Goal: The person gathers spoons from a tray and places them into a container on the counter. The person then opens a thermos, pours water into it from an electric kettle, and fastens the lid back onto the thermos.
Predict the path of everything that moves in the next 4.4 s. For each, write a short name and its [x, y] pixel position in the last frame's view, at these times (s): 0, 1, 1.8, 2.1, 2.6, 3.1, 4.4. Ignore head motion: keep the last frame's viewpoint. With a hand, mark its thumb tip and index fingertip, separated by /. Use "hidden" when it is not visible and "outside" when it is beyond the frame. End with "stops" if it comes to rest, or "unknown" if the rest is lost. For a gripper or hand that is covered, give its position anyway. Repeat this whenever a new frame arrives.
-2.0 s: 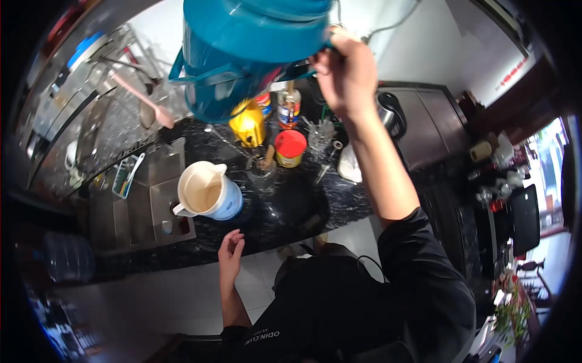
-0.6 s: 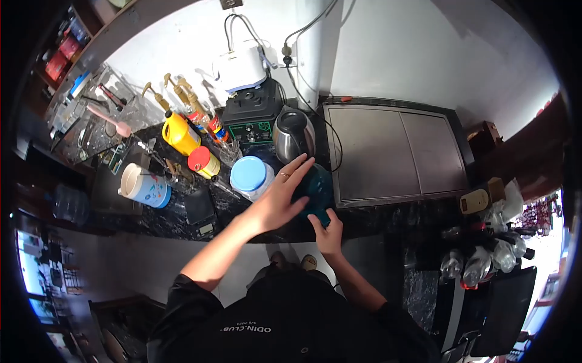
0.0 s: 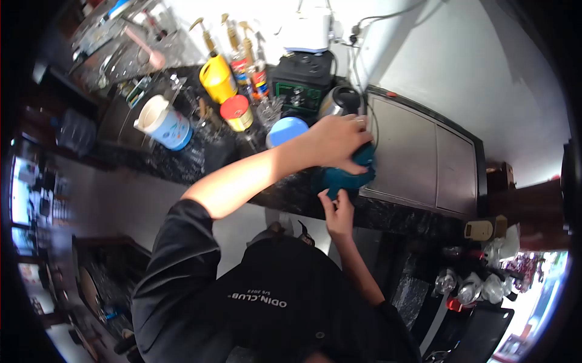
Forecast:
teal thermos: [350, 172] [323, 169] [319, 170] [319, 170] [325, 157] [342, 146] [341, 153]
steel electric kettle with black handle: [340, 103] [340, 103] [348, 113] [353, 109] [399, 114] [410, 138] [410, 147]
left hand: [365, 167]/[364, 135] [274, 194]/[271, 180] [315, 197]/[310, 197] [317, 195]/[312, 196] [318, 179]/[310, 187] [335, 164]/[322, 173] [336, 175]/[326, 175]
right hand: [323, 195]/[326, 195] [371, 158]/[373, 155] [359, 133]/[363, 133] [368, 127]/[373, 125] [431, 123]/[437, 114] [441, 144]/[446, 139] [446, 146]/[450, 141]

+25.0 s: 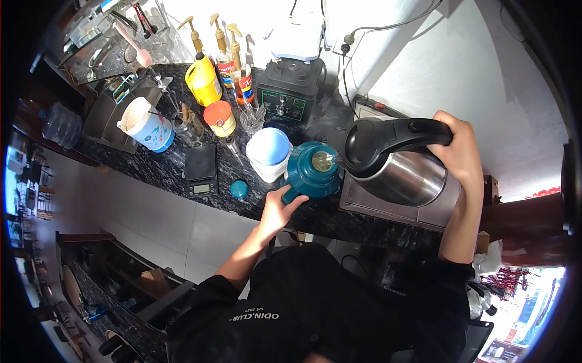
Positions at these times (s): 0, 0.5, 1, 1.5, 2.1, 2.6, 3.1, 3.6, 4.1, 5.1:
right hand: [430, 139]/[435, 132] [429, 139]/[436, 131] [428, 137]/[437, 131] [428, 135]/[437, 129] [430, 135]/[435, 125] [431, 135]/[434, 125] [430, 134]/[434, 124] stops

